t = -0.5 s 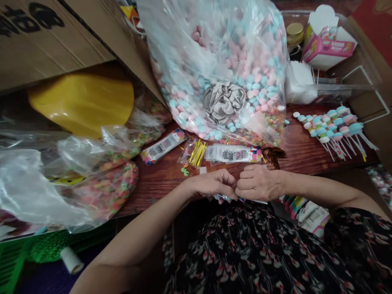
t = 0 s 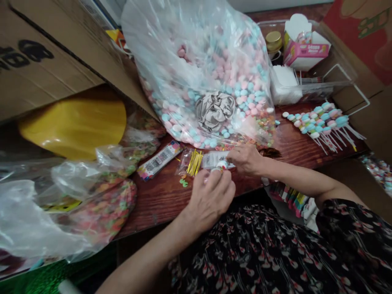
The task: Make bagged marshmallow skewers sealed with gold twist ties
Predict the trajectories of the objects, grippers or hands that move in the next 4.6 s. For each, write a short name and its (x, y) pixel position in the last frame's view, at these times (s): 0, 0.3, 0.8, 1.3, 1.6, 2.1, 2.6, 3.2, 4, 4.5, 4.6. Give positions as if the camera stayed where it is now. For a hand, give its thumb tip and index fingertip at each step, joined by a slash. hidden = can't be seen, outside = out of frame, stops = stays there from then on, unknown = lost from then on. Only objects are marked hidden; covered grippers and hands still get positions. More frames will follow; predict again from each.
bagged marshmallow skewer: (223, 166) (233, 187) (208, 204) hidden hidden hidden hidden hidden hidden hidden hidden
marshmallow skewer: hidden hidden hidden hidden hidden (310, 128) (320, 129) (263, 157) (251, 157) (248, 158) (247, 159)
clear printed candy bag: hidden hidden hidden hidden hidden (229, 154) (233, 155) (235, 156) (233, 157) (238, 158) (239, 159)
left hand: (226, 188)/(231, 185) (215, 177)/(217, 167) (205, 218)/(209, 214) (192, 211)/(194, 205) (235, 162)/(236, 160) (231, 161)/(233, 161) (235, 159)/(235, 161) (234, 158)/(232, 160) (234, 162)/(234, 158) (237, 161)/(242, 155) (238, 161)/(243, 157)
right hand: (231, 160)/(233, 164) (215, 190)/(225, 195) (205, 206)/(209, 210) (261, 169)/(258, 173) (312, 134)/(309, 135) (318, 137)/(323, 131) (328, 140)/(323, 139) (284, 160)/(279, 158) (271, 160)/(266, 159) (266, 163)/(264, 161) (265, 163)/(264, 162)

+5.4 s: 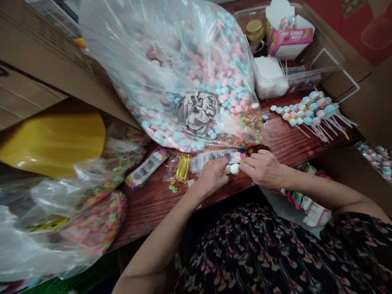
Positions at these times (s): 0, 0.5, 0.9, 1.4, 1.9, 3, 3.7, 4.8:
marshmallow skewer: (229, 169) (221, 170) (214, 171) (213, 171) (213, 171) (224, 201) hidden (226, 179)
clear printed candy bag: (225, 169) (218, 170) (213, 172) (212, 172) (211, 171) (223, 202) hidden (226, 179)
left hand: (226, 173)/(227, 172) (223, 173)/(222, 173) (217, 175)/(215, 174) (220, 173)/(219, 172) (211, 163)/(214, 166) (233, 183)/(235, 184) (237, 182)/(237, 188) (232, 168)/(233, 170)
right hand: (244, 167)/(245, 170) (229, 173)/(224, 172) (231, 166)/(235, 168) (226, 172)/(225, 173) (215, 161)/(216, 162) (239, 178)/(225, 181) (239, 181)/(232, 174) (255, 158)/(253, 162)

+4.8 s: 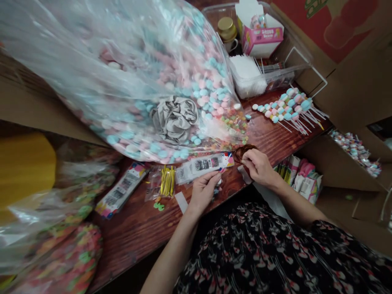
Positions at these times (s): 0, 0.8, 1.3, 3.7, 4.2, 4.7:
marshmallow skewer: (217, 187) (219, 187) (211, 192) hidden hidden hidden
clear printed candy bag: (217, 187) (219, 187) (211, 192) hidden hidden hidden
gold twist tie: (239, 163) (229, 174) (214, 176) hidden hidden hidden
pile of marshmallow skewers: (288, 107) (288, 107) (288, 107) (288, 106) (280, 109) (268, 122)
left hand: (222, 174)/(223, 176) (221, 179)/(224, 180) (215, 181)/(217, 184) unknown
right hand: (244, 161)/(242, 164) (235, 173)/(230, 175) (219, 181)/(219, 179) (300, 87)/(308, 81) (286, 89)/(291, 89) (271, 108)/(278, 97)

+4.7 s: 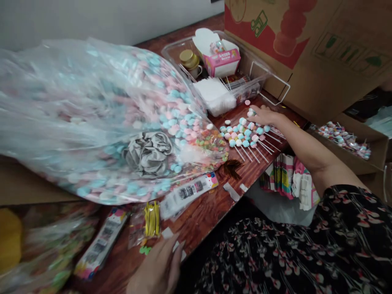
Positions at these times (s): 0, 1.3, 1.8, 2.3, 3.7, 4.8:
marshmallow skewer: hidden (267, 103) (249, 139) (227, 168) (206, 193) (210, 198)
clear printed candy bag: (191, 191) (191, 191) (194, 193) (196, 194) (200, 197) (207, 207)
left hand: (185, 243)/(186, 228) (203, 190)/(208, 187) (199, 193)/(204, 193) (199, 190)/(202, 193) (217, 203)/(211, 191) (218, 210)/(210, 178)
right hand: (246, 120)/(251, 108) (279, 110)/(279, 109) (265, 146)/(263, 145) (247, 170)/(246, 171) (226, 187)/(225, 184) (221, 191)/(220, 191)

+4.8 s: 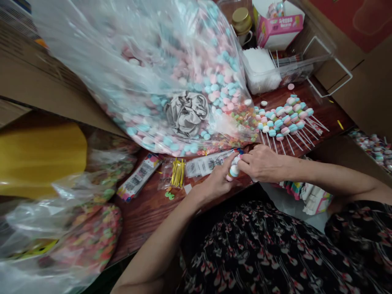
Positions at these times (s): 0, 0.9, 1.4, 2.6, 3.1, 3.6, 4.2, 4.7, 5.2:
marshmallow skewer: (234, 169) (233, 174) (227, 175) (229, 181) (227, 175) (230, 176) (228, 169) (213, 153) (204, 153)
clear printed candy bag: (228, 176) (224, 179) (217, 174) (222, 182) (220, 178) (224, 181) (220, 170) (193, 150) (185, 148)
left hand: (237, 182)/(237, 151) (239, 190)/(232, 184) (222, 180)/(219, 178) (238, 197)/(236, 186) (238, 188)/(233, 179) (239, 195)/(234, 184) (229, 182)/(224, 160) (180, 150)/(196, 146) (175, 139)/(197, 140)
right hand: (247, 166)/(244, 165) (250, 162)/(252, 163) (251, 168)/(247, 170) (248, 172)/(246, 176) (241, 167)/(245, 169) (244, 163)/(249, 167) (245, 165)/(245, 168) (234, 159)/(232, 164) (225, 165)/(219, 164)

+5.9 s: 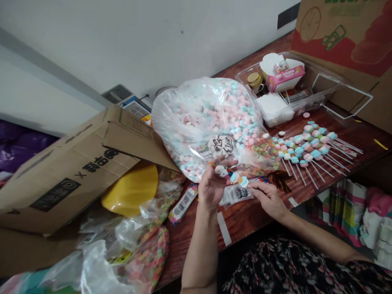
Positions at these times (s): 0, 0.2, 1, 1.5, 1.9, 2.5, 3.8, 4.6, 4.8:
marshmallow skewer: (236, 177) (238, 179) (259, 190) (267, 183) (272, 181) (261, 191) (250, 191) (253, 177) (238, 167)
clear printed candy bag: (220, 170) (221, 172) (237, 188) (237, 184) (252, 183) (238, 189) (235, 193) (228, 193) (235, 192)
left hand: (212, 168)/(222, 158) (214, 167)/(223, 161) (246, 186)/(246, 185) (239, 178)/(243, 177) (254, 182)/(255, 181) (250, 189)/(247, 185) (233, 184)/(241, 181) (216, 179)/(222, 179) (225, 180)/(234, 176)
right hand: (251, 189)/(246, 191) (256, 190)/(251, 192) (279, 200)/(273, 199) (282, 198)/(278, 201) (290, 194)/(286, 194) (280, 202)/(275, 202) (264, 205)/(262, 209) (256, 199)/(258, 198) (239, 192)/(244, 185)

